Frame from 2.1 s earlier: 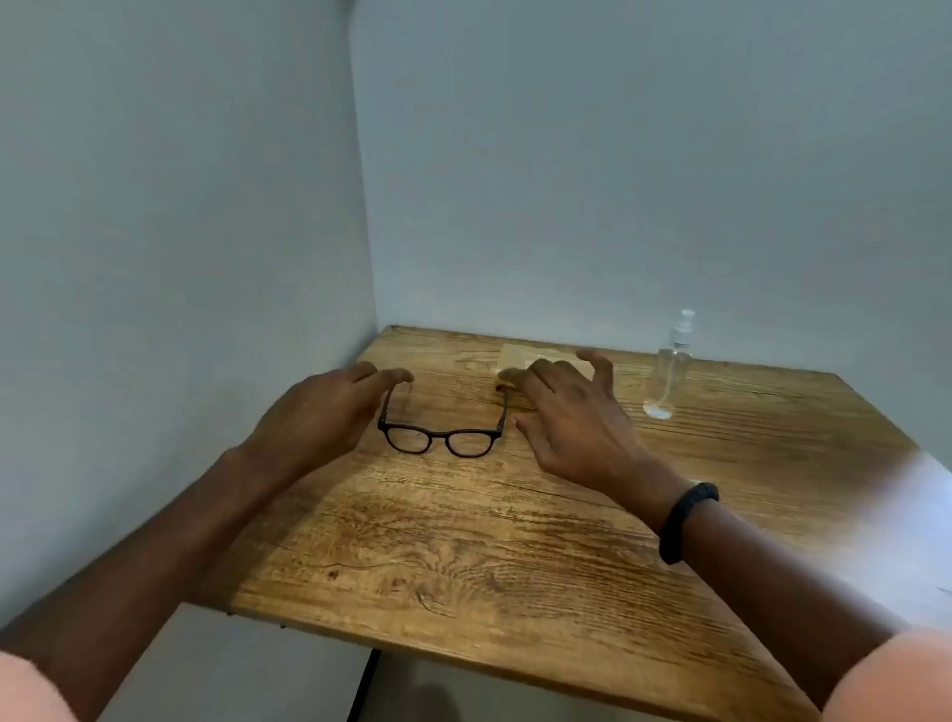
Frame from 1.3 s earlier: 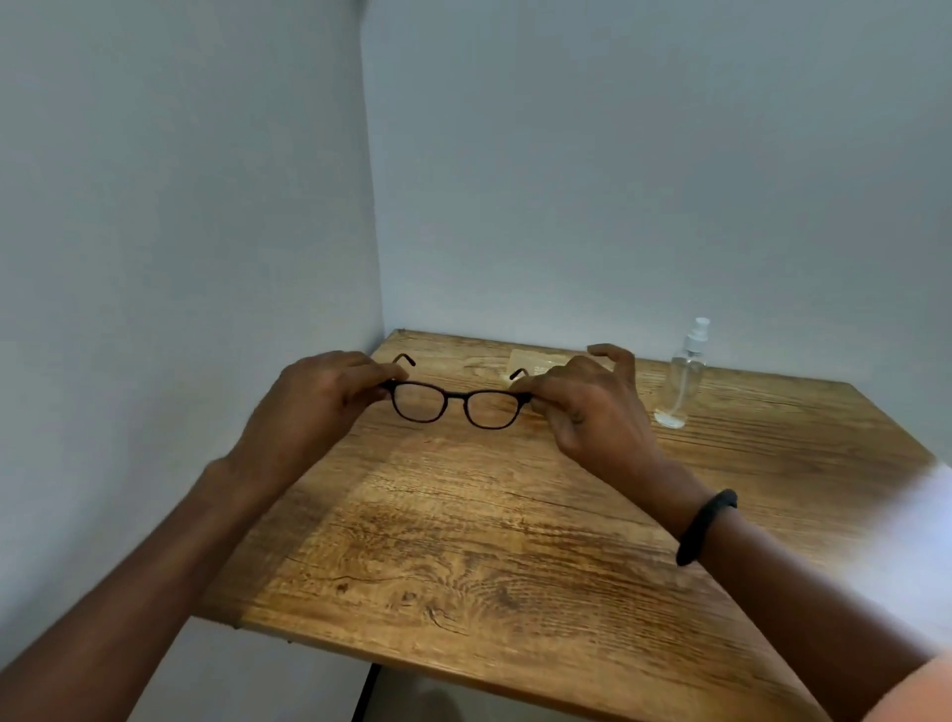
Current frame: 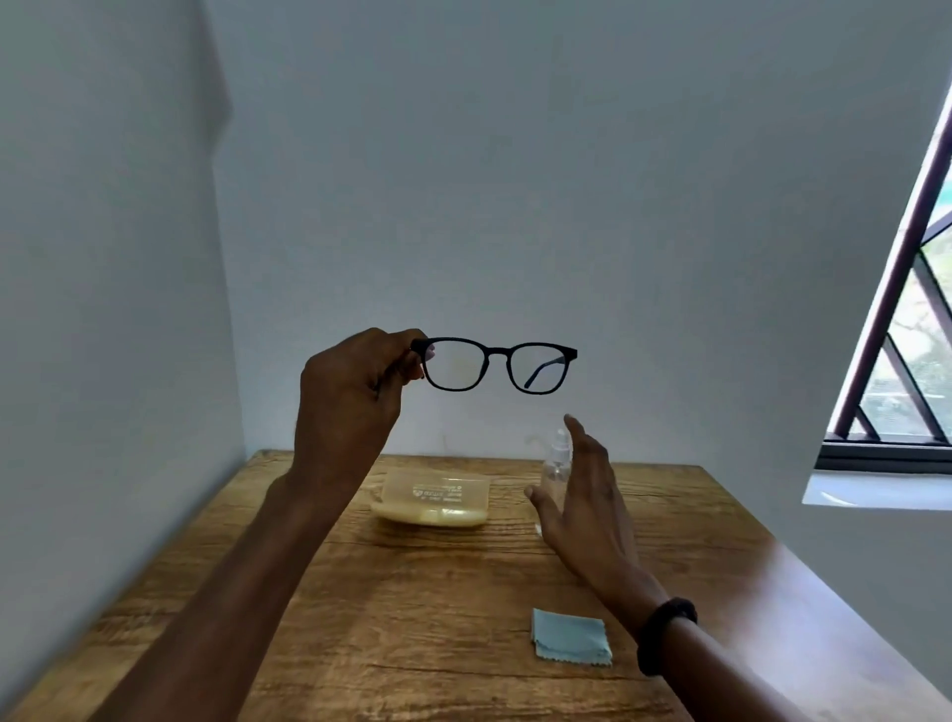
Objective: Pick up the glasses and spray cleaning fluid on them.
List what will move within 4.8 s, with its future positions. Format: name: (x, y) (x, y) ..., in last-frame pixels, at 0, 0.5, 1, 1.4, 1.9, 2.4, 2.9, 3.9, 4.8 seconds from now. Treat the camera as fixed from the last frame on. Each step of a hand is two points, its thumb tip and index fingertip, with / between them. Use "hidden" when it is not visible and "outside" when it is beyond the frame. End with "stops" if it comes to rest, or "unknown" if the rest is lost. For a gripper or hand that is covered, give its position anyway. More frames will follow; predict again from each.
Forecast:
black-framed glasses: (498, 353) (483, 378) (453, 395) (472, 413) (466, 411) (467, 412) (452, 403) (451, 407) (503, 427)
clear spray bottle: (555, 479) (549, 481) (567, 447) (481, 495) (475, 510) (498, 497) (526, 491) (524, 491) (561, 449)
left hand: (406, 352)/(428, 339) (398, 375)/(410, 366) (377, 394)/(384, 385) (391, 424)/(405, 406) (384, 418)/(398, 402) (383, 416)/(400, 402) (372, 408)/(385, 396) (371, 409)/(384, 397) (434, 433)/(417, 402)
right hand: (530, 492)/(571, 416) (526, 500)/(557, 421) (535, 448)/(575, 371) (445, 496)/(457, 421) (443, 513)/(450, 431) (464, 492)/(476, 421) (493, 480)/(510, 422) (487, 484)/(513, 405) (539, 435)/(549, 445)

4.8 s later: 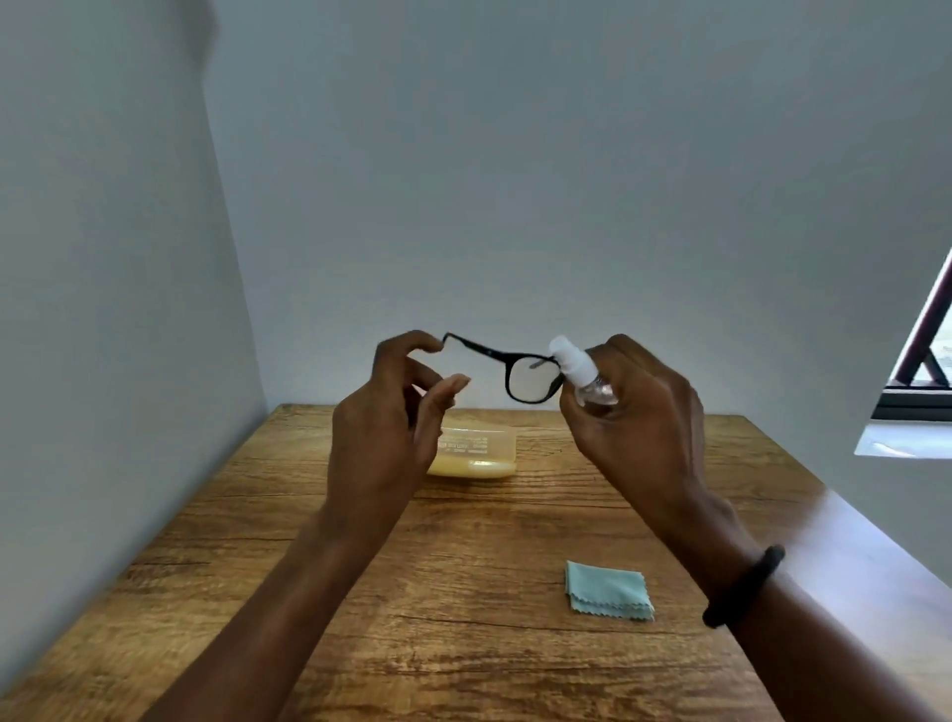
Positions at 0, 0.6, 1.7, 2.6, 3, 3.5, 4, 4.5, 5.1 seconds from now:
black-framed glasses: (533, 369) (524, 330) (475, 323) (456, 358) (461, 360) (470, 358) (457, 351) (444, 343) (441, 342)
clear spray bottle: (598, 393) (552, 370) (536, 420) (478, 462) (489, 452) (494, 445) (513, 436) (528, 431) (526, 430)
left hand: (456, 377)/(436, 342) (466, 383)/(472, 365) (405, 359)/(407, 349) (381, 370)/(381, 346) (387, 371)/(389, 349) (396, 371)/(393, 348) (382, 365)/(379, 342) (367, 360)/(366, 337) (367, 360)/(366, 337)
right hand: (573, 378)/(585, 388) (524, 330)/(522, 319) (504, 378)/(513, 352) (440, 459)/(453, 371) (451, 448)/(464, 378) (453, 447)/(470, 367) (474, 436)/(493, 360) (495, 425)/(512, 361) (490, 427)/(507, 365)

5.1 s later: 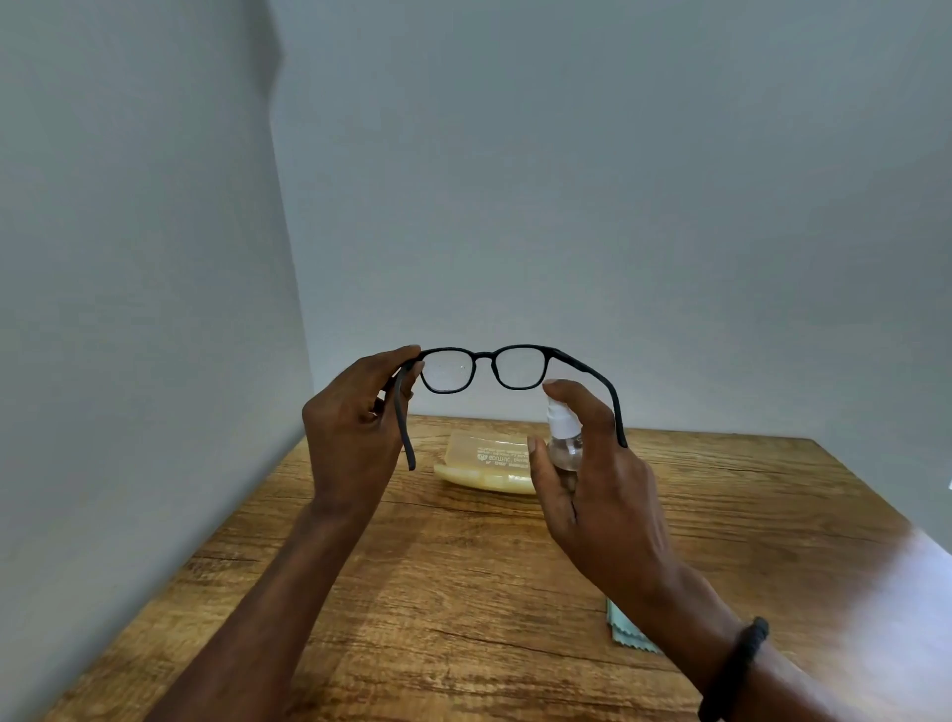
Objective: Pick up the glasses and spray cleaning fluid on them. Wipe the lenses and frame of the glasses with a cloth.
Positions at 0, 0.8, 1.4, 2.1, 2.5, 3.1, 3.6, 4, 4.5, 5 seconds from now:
clear spray bottle: (567, 454) (655, 468) (652, 480) (644, 484) stops
light blue cleaning cloth: (629, 628) (629, 628) (629, 628) (629, 628) (629, 628) (643, 641) (585, 585) (540, 544) (511, 510) (469, 348)
left hand: (410, 373)/(410, 350) (423, 373)/(421, 354) (426, 376)/(425, 354) (419, 375)/(418, 354) (420, 372)/(419, 354) (421, 370)/(418, 352) (424, 373)/(420, 353) (423, 373)/(422, 353) (425, 375)/(424, 354) (429, 380)/(429, 354)
right hand: (531, 445)/(549, 382) (634, 432)/(658, 402) (619, 451)/(653, 432) (687, 399)/(693, 395) (608, 552)/(599, 562) (645, 618)/(634, 600) (588, 555)/(569, 537) (576, 505)/(555, 514) (542, 506)/(532, 473) (494, 352)/(507, 344)

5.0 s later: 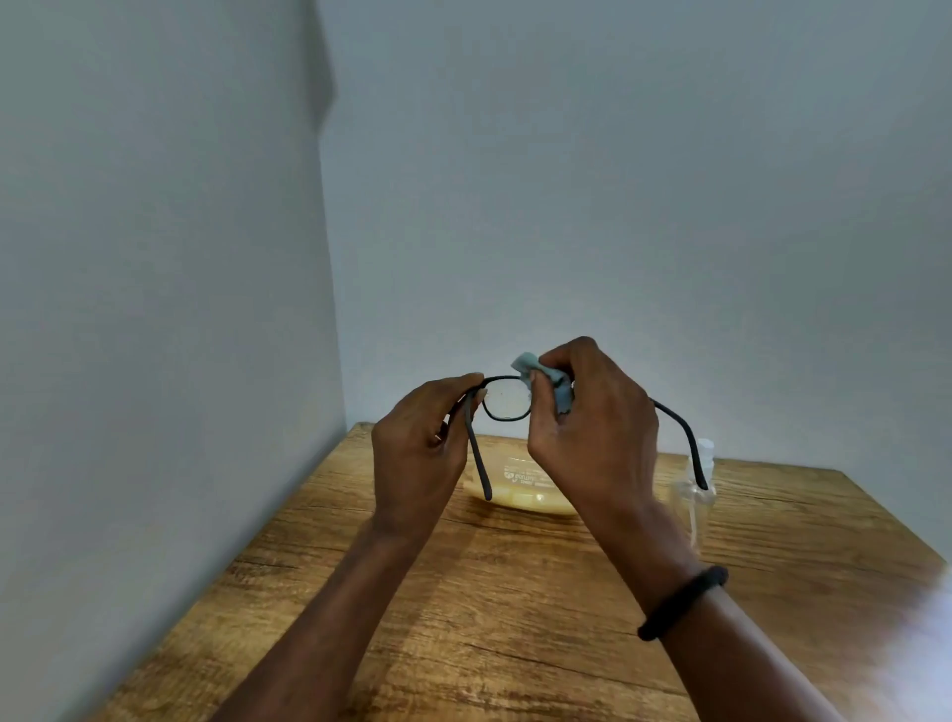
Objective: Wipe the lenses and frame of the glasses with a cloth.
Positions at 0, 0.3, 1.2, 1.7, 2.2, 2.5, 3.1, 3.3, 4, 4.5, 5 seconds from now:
black-framed glasses: (530, 387) (528, 382) (538, 385) (535, 382) (539, 381) (533, 378) (516, 371) (524, 373) (521, 371) (518, 373) (528, 382)
light blue cleaning cloth: (546, 380) (517, 394) (524, 399) (499, 407) (521, 391) (492, 395) (559, 380) (565, 376) (572, 377) (548, 390) (549, 385)
left hand: (469, 400)/(470, 375) (470, 397)/(474, 377) (466, 402)/(474, 376) (456, 405)/(467, 375) (466, 400)/(475, 373) (459, 398)/(467, 370) (440, 384)/(444, 363) (445, 388)/(453, 363) (438, 384)/(454, 358) (441, 384)/(453, 358) (449, 388)/(462, 364)
right hand: (535, 376)/(548, 369) (507, 389)/(514, 385) (521, 404)/(533, 395) (495, 411)/(498, 412) (514, 394)/(523, 392) (489, 395)/(487, 391) (558, 388)/(572, 385) (564, 378)/(571, 374) (570, 380)/(584, 381) (546, 388)/(548, 386) (549, 379)/(553, 381)

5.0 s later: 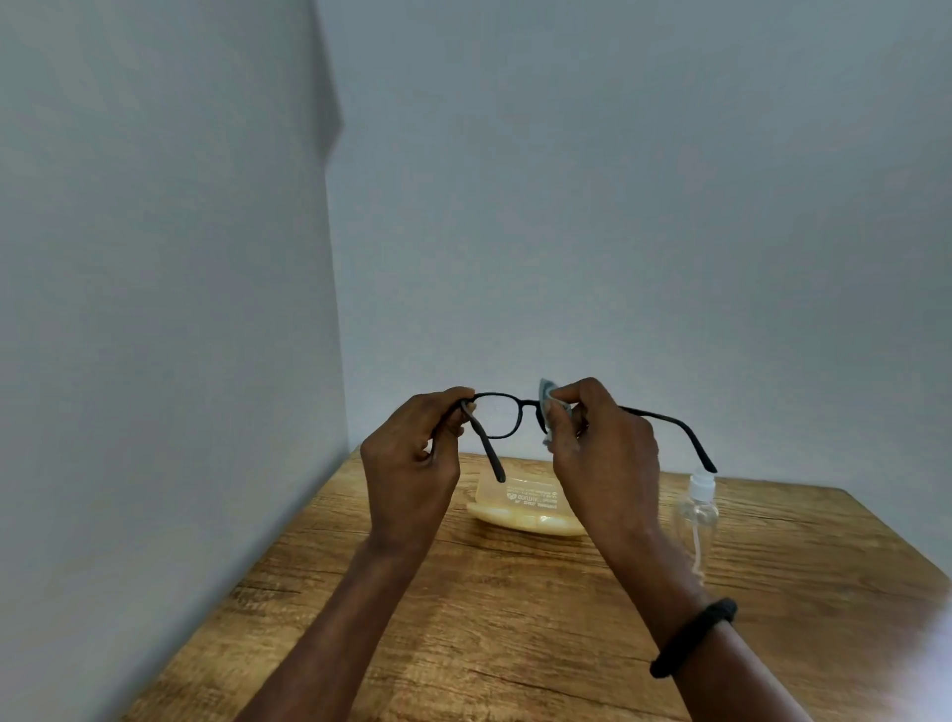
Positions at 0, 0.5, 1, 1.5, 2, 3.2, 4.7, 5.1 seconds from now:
black-framed glasses: (530, 403) (522, 401) (537, 386) (539, 382) (507, 373) (474, 372) (483, 445) (475, 448)
light blue cleaning cloth: (550, 406) (518, 393) (498, 420) (516, 414) (529, 388) (594, 362) (523, 463) (538, 446)
left hand: (452, 410)/(465, 386) (471, 412)/(474, 390) (484, 430)/(483, 406) (497, 435)/(493, 421) (474, 419)/(472, 405) (447, 407)/(442, 394) (433, 405)/(454, 409) (432, 410)/(445, 411)
right hand: (550, 400)/(554, 402) (541, 390)/(524, 380) (492, 440)/(485, 401) (502, 420)/(500, 405) (517, 387)/(520, 378) (584, 362)/(585, 350) (515, 466)/(505, 460) (533, 446)/(524, 438)

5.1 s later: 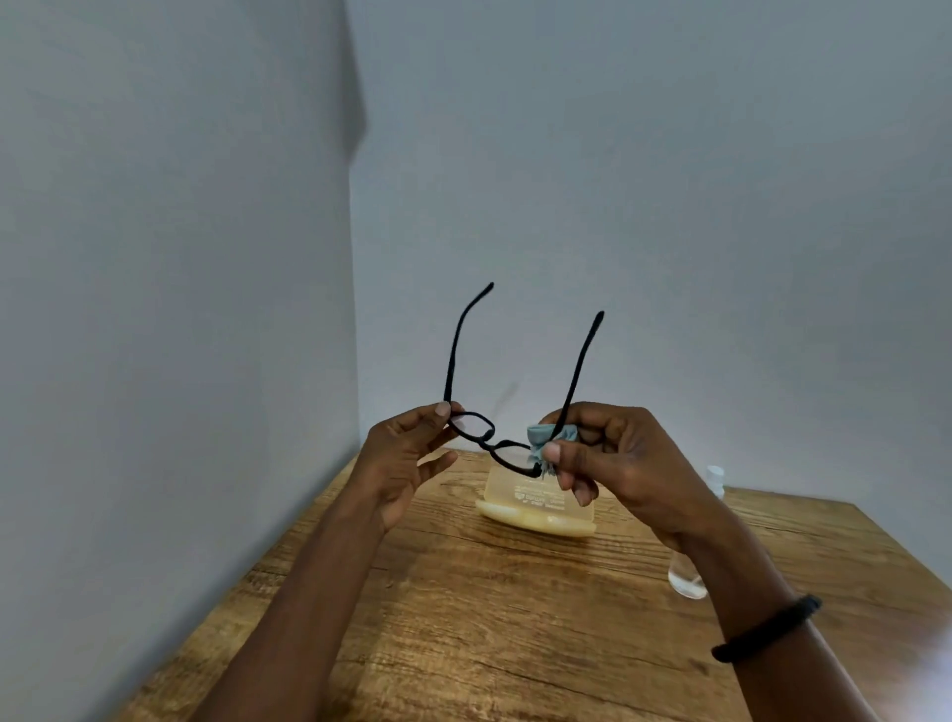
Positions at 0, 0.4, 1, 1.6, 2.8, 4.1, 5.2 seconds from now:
black-framed glasses: (488, 445) (456, 417) (471, 414) (508, 404) (492, 398) (518, 395) (512, 430)
light blue cleaning cloth: (550, 445) (562, 418) (526, 408) (526, 396) (592, 384) (546, 412) (530, 428)
left hand: (447, 408)/(459, 409) (404, 370)/(403, 367) (442, 377)/(442, 366) (485, 402)/(484, 388) (462, 403)/(469, 394) (505, 423)/(502, 414) (473, 398)/(467, 399)
right hand: (546, 446)/(537, 438) (557, 421)/(551, 414) (531, 418)/(515, 401) (528, 411)/(509, 394) (589, 383)/(581, 370) (531, 415)/(524, 412) (523, 432)/(528, 395)

